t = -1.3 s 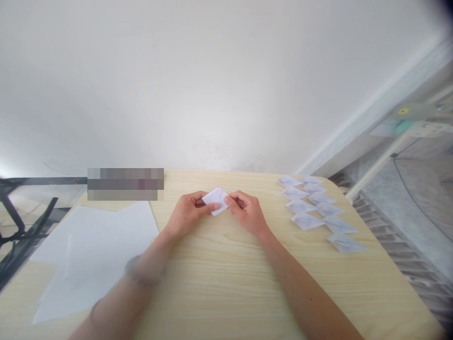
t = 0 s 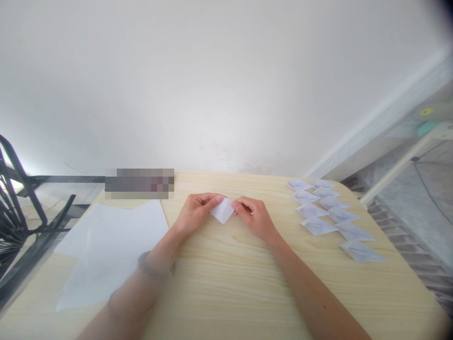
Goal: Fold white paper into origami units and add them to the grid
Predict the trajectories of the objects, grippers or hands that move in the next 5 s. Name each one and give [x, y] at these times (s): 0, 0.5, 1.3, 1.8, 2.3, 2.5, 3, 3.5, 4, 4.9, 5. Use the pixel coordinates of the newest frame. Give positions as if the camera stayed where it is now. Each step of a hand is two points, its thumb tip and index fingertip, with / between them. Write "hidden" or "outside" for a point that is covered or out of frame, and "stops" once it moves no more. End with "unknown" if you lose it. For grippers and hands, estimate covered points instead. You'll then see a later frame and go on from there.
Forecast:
folded white paper origami unit: [223, 210] [227, 201] [226, 204] [224, 202] [226, 200] [225, 199] [226, 200] [226, 200] [226, 202] [231, 203] [232, 203]
left hand: [223, 199]/[228, 201] [221, 199]/[225, 191] [226, 214]/[227, 197] [222, 208]/[223, 191] [223, 207]/[221, 202] [223, 206]/[220, 197] [225, 211]/[224, 198] [227, 211]/[226, 197] [221, 207]/[227, 201] [229, 208]/[231, 203] [229, 205]/[229, 204]
right hand: [235, 204]/[234, 215] [240, 198]/[239, 208] [236, 201]/[233, 199] [232, 207]/[232, 201] [232, 205]/[234, 203] [236, 202]/[234, 203] [239, 203]/[235, 199] [240, 203]/[232, 199] [237, 204]/[232, 203] [241, 204]/[238, 205] [242, 203]/[238, 205]

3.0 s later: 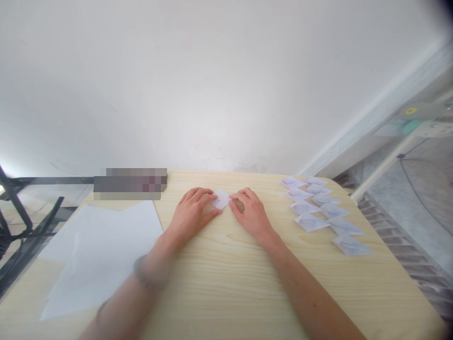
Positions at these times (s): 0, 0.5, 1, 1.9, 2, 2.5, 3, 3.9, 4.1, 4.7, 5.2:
folded white paper origami unit: [221, 199] [220, 199] [221, 201] [226, 202] [226, 202] [226, 205] [224, 209] [224, 209] [225, 207] [227, 206] [223, 214]
left hand: [219, 210]/[219, 197] [221, 210]/[221, 196] [216, 206]/[222, 200] [223, 207]/[225, 202] [223, 204]/[223, 203] [223, 202]/[219, 199] [225, 204]/[227, 200] [225, 207]/[229, 203] [223, 206]/[231, 205] [222, 203]/[230, 199] [224, 209]/[226, 207]
right hand: [233, 202]/[229, 198] [234, 202]/[227, 198] [232, 203]/[227, 202] [236, 203]/[233, 204] [236, 202]/[233, 204] [236, 201]/[238, 201] [231, 204]/[232, 201] [234, 202]/[239, 218] [236, 200]/[241, 217] [237, 200]/[242, 215] [231, 208]/[238, 221]

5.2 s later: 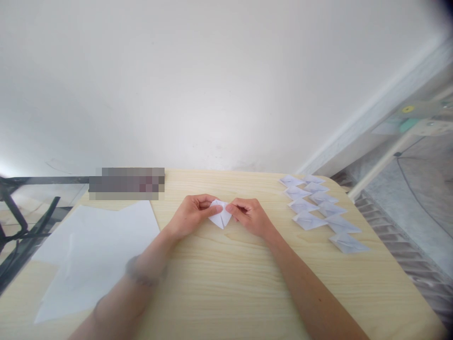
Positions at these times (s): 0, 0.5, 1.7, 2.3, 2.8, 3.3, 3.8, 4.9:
folded white paper origami unit: [221, 213] [218, 211] [224, 200] [218, 198] [218, 198] [216, 204] [219, 208] [220, 203]
left hand: [222, 208]/[224, 206] [225, 210]/[225, 205] [218, 198]/[225, 201] [221, 199]/[221, 203] [219, 199]/[221, 200] [219, 200]/[223, 196] [216, 198]/[226, 204] [225, 209]/[223, 200]
right hand: [229, 207]/[236, 220] [230, 208]/[234, 219] [238, 197]/[241, 212] [231, 205]/[232, 215] [232, 205]/[232, 215] [231, 208]/[233, 220] [231, 206]/[239, 218] [232, 201]/[233, 206]

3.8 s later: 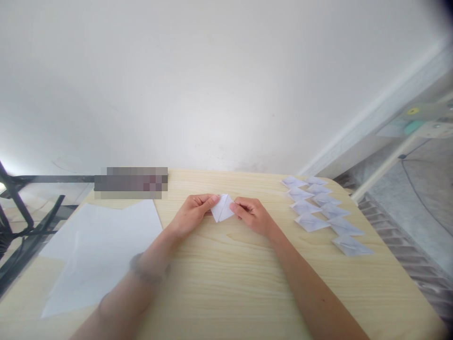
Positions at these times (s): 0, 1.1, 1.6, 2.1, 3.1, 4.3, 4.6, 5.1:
folded white paper origami unit: [222, 208] [222, 203] [225, 196] [226, 198] [223, 206] [223, 202] [224, 197] [226, 201]
left hand: [219, 198]/[229, 205] [227, 209]/[225, 200] [225, 206]/[226, 198] [226, 205]/[229, 200] [226, 207]/[227, 207] [225, 205]/[225, 198] [221, 203]/[222, 199] [213, 204]/[219, 205]
right hand: [233, 206]/[242, 218] [235, 202]/[235, 207] [232, 207]/[235, 217] [231, 210]/[233, 219] [230, 213]/[231, 224] [235, 204]/[232, 205] [237, 200]/[235, 199] [239, 202]/[231, 201]

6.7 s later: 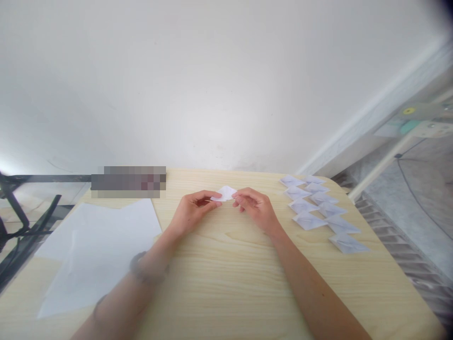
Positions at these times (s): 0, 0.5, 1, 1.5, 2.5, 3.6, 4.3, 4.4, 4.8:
folded white paper origami unit: [226, 194] [225, 195] [224, 195] [220, 198] [219, 200] [223, 200] stops
right hand: [239, 199]/[232, 199] [237, 199]/[234, 200] [235, 200]/[234, 201] [234, 202]/[232, 203] [229, 204]/[231, 212] [231, 205]/[228, 198] [231, 207]/[226, 203] stops

